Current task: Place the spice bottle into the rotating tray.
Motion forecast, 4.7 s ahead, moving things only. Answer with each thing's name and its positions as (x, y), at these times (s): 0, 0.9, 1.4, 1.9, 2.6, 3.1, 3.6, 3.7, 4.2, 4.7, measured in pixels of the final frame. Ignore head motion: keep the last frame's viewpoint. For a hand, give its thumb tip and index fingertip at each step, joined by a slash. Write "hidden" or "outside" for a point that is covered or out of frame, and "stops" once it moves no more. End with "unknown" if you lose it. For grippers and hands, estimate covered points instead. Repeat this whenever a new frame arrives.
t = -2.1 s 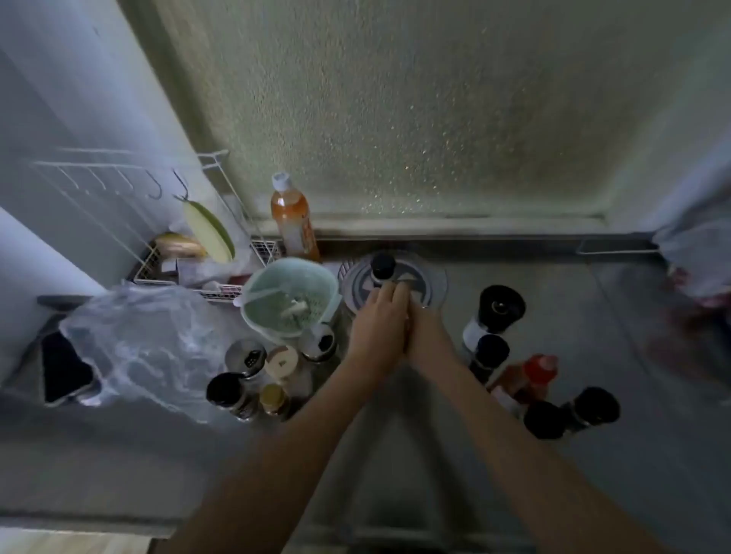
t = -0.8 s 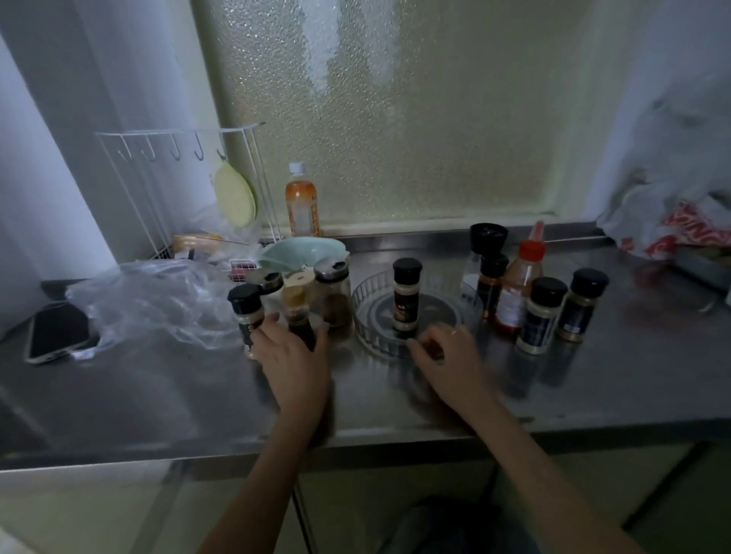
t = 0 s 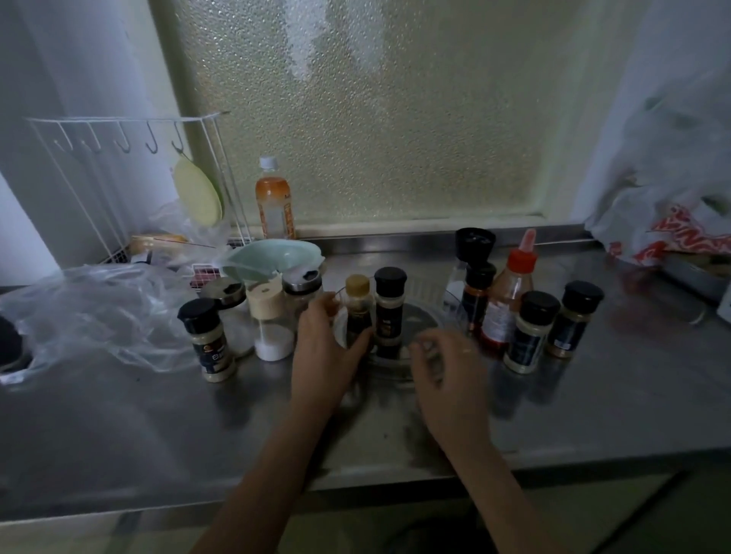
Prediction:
small yellow-capped sauce bottle: (359, 311) (405, 290) stops
black-capped spice bottle: (208, 340) (329, 320) (356, 321) (345, 311) stops
black-capped spice bottle: (529, 332) (436, 320) (390, 331) stops
black-capped spice bottle: (572, 320) (572, 320) (572, 320) (558, 316) (446, 316) (438, 320) (378, 336) stops
beige-capped salt shaker: (271, 322) (271, 322) (271, 322) (269, 313) (312, 311) (342, 305) (361, 258) stops
steel-lidded glass jar of white seasoning: (232, 316) (232, 316) (232, 316) (232, 316) (232, 316) (232, 316) (230, 308) (230, 307) (236, 299) (316, 280)
steel-lidded glass jar of brown spice: (304, 295) (304, 295) (304, 295) (304, 295) (304, 295) (304, 295) (304, 295) (304, 295) (300, 301) (448, 266)
left hand: (367, 328)/(336, 296) (365, 320)/(323, 290) (352, 330)/(325, 303) (292, 321)/(255, 318) (332, 311)/(298, 293) (356, 306)/(337, 286) (255, 309)/(212, 288) (256, 307)/(209, 290) (268, 296)/(226, 286) (348, 284)/(319, 266)
right hand: (412, 343)/(414, 343) (421, 329)/(446, 302) (556, 320)/(590, 307) (531, 327)/(567, 311) (430, 327)/(446, 305) (423, 334)/(436, 314) (438, 264)/(442, 255) (387, 233)/(401, 215) (272, 296)/(281, 264) (426, 257)/(442, 215)

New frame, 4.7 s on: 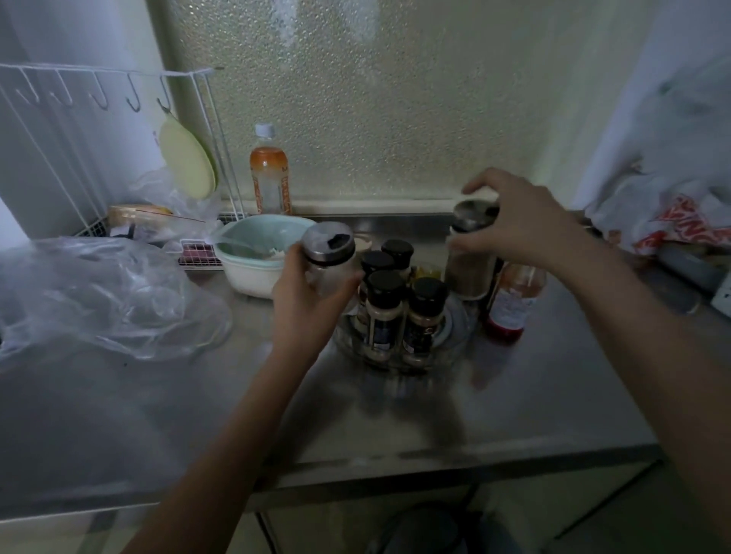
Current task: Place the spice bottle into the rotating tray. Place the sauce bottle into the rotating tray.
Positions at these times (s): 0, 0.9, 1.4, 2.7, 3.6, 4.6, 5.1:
small yellow-capped sauce bottle: (426, 275) hidden hidden (429, 239) (445, 286) stops
steel-lidded glass jar of white seasoning: (331, 263) (346, 277) (411, 229) stops
steel-lidded glass jar of brown spice: (472, 251) (444, 310) (350, 280) stops
red-capped ketchup squeeze bottle: (514, 297) (514, 297) (514, 297) (514, 297) (553, 269) (400, 291) (401, 288)
black-capped bottle of orange spice: (503, 274) (503, 274) (503, 274) (503, 274) (503, 274) (503, 274) (484, 282)
left hand: (360, 267)/(328, 246) (351, 303)/(350, 260) (348, 317)/(347, 310) (335, 296)/(336, 284) (463, 329)/(464, 308) (421, 331)/(390, 297) (414, 324)/(385, 299)
right hand: (444, 240)/(461, 196) (425, 297)/(431, 256) (431, 293)/(424, 282) (416, 273)/(416, 257) (502, 277)/(538, 265) (452, 232)/(492, 198) (455, 228)/(474, 209)

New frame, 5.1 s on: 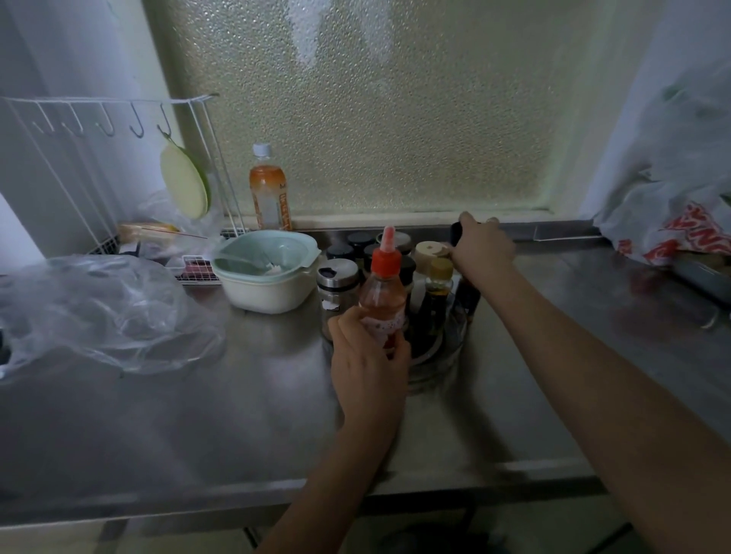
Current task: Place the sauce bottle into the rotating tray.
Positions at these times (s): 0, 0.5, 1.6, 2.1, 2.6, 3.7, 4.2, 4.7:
beige-capped salt shaker: (426, 266) (426, 266) (426, 266) (426, 266) (428, 250) hidden (409, 260) (409, 260)
steel-lidded glass jar of white seasoning: (399, 243) (399, 243) (399, 243) (399, 243) (399, 243) (382, 239) (344, 249) (332, 349)
red-capped ketchup squeeze bottle: (382, 304) (375, 301) (371, 297) (371, 297) (379, 296) (285, 321) (279, 322) (286, 323)
black-topped glass salt grinder: (463, 246) (515, 247) (411, 322) (392, 326) stops
black-capped bottle of orange spice: (466, 297) (519, 305) (395, 332) (396, 330) (411, 339) stops
left hand: (401, 339)/(368, 314) (395, 342)/(358, 311) (415, 345)/(382, 329) (419, 336)/(383, 328) (398, 306)/(365, 270) (305, 311)/(279, 299) (295, 310)/(275, 304) (300, 312)/(278, 301)
right hand: (448, 241)/(468, 222) (506, 235)/(513, 198) (402, 275)/(415, 249) (458, 226)/(454, 211) (432, 259)/(424, 249) (393, 255)/(377, 238) (355, 216)/(362, 189) (331, 316)/(357, 279)

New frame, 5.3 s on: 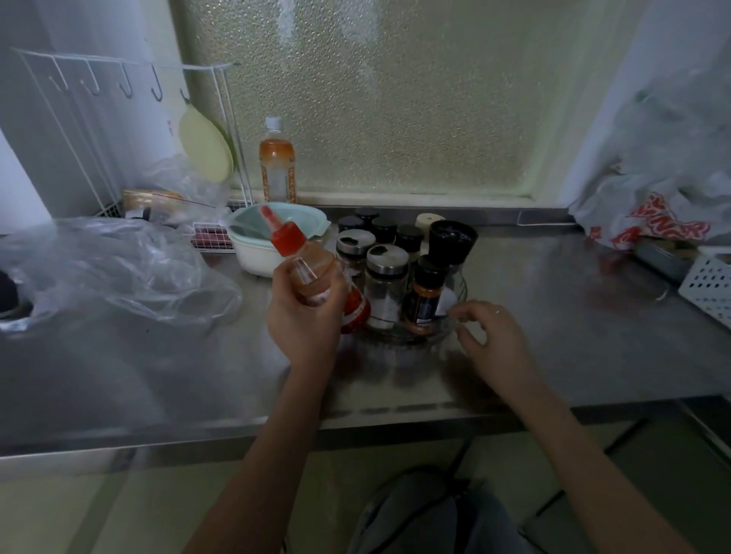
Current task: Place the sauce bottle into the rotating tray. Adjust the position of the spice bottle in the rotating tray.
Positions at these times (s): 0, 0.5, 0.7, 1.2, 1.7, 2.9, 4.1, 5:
black-capped spice bottle: (367, 217) (367, 217) (367, 217) (367, 217) (367, 217) (367, 217) (367, 217) (458, 278)
red-capped ketchup squeeze bottle: (320, 278) (315, 289) (337, 296) (350, 320) (301, 292) (317, 292) (332, 291) (334, 292)
black-topped glass salt grinder: (447, 265) (447, 265) (447, 265) (447, 265) (414, 278) (376, 234) stops
black-capped bottle of orange spice: (424, 296) (424, 296) (379, 282) (381, 295) (327, 282) (334, 272) (342, 253) (352, 272)
left hand: (336, 266)/(310, 261) (338, 282)/(304, 277) (354, 286)/(331, 277) (351, 321)/(379, 317) (289, 272)/(324, 256) (313, 278)/(341, 263) (329, 285)/(355, 281) (335, 281)/(363, 285)
right hand: (458, 333)/(449, 320) (396, 328)/(388, 325) (387, 304)/(388, 299) (369, 290)/(371, 265) (399, 256)/(437, 213) (439, 332)/(431, 324) (455, 258)/(483, 197) (433, 242)/(437, 228)

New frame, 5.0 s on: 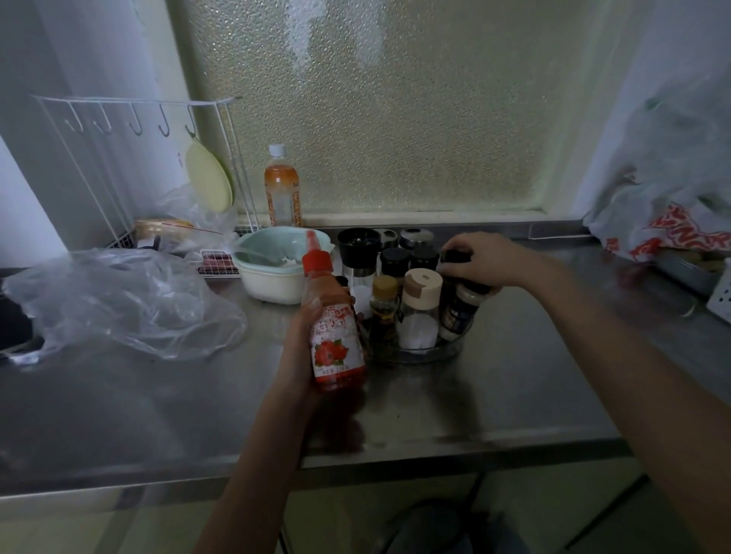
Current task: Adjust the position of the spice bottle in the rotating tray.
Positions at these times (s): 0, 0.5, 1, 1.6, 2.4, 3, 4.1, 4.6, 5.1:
black-capped spice bottle: (461, 304) (432, 324) stops
black-capped spice bottle: (455, 256) (455, 256) hidden hidden (460, 272) (344, 304) (354, 319) (374, 314) (391, 289)
beige-capped salt shaker: (419, 308) (419, 308) (419, 308) (419, 308) (419, 308) (419, 308) (463, 284) (458, 280) (458, 280)
red-capped ketchup squeeze bottle: (331, 323) (345, 330) (351, 279) (358, 282) (355, 269) stops
black-capped bottle of orange spice: (348, 303) (325, 308) (306, 312) (325, 314) (331, 307) (309, 307) (329, 304) (340, 307) (329, 304)
left hand: (329, 313)/(362, 313) (357, 313)/(355, 296) (337, 316)/(326, 290) (369, 327)/(342, 301) (378, 325)/(356, 285) (373, 321)/(345, 298) (381, 328)/(354, 307) (389, 333)/(366, 304) (351, 314)/(347, 269)
right hand: (436, 264)/(441, 250) (298, 281)/(317, 260) (329, 249)/(349, 219) (336, 251)/(349, 224) (457, 287)/(441, 259) (331, 261)/(342, 242) (447, 265)/(465, 232) (348, 330)/(344, 281) (386, 288)/(373, 258)

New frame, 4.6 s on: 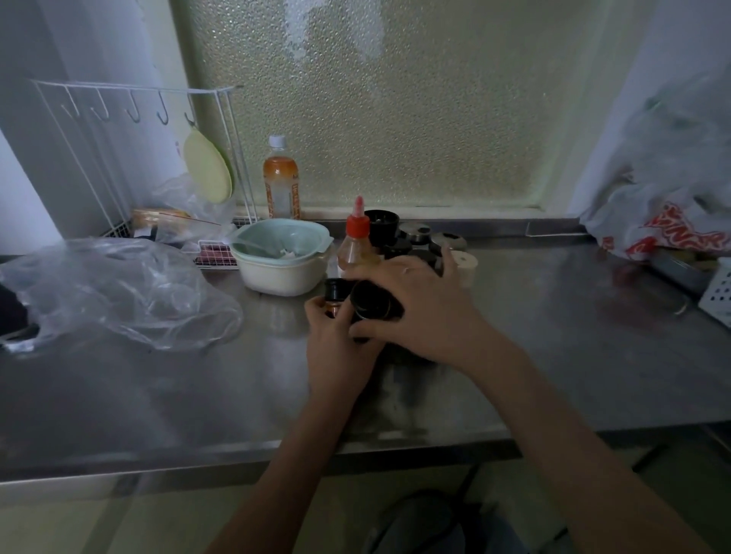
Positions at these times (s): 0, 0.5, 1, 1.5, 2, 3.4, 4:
clear round rotating tray: (409, 326) (409, 326) (409, 326) (409, 326) (409, 326) (403, 305) (387, 261)
small yellow-capped sauce bottle: (375, 304) (375, 304) (375, 304) (356, 294) (370, 308) (382, 287) (382, 287)
black-capped spice bottle: (432, 313) (432, 313) (432, 313) (439, 304) (442, 299) (441, 280) (441, 280)
black-capped spice bottle: (372, 306) (390, 281) (389, 265) stops
black-capped bottle of orange spice: (338, 299) (328, 296) (374, 312) (400, 305) (411, 298) stops
left hand: (387, 325)/(365, 297) (349, 306)/(347, 261) (391, 321)/(364, 275) (370, 314)/(347, 293) (387, 321)/(365, 317) (401, 335)/(376, 334) (389, 279)/(370, 281)
right hand: (347, 321)/(343, 273) (384, 281)/(372, 250) (364, 305)/(367, 266) (390, 289)/(399, 262) (422, 322)/(455, 305) (408, 329)/(428, 331) (396, 274)/(412, 275)

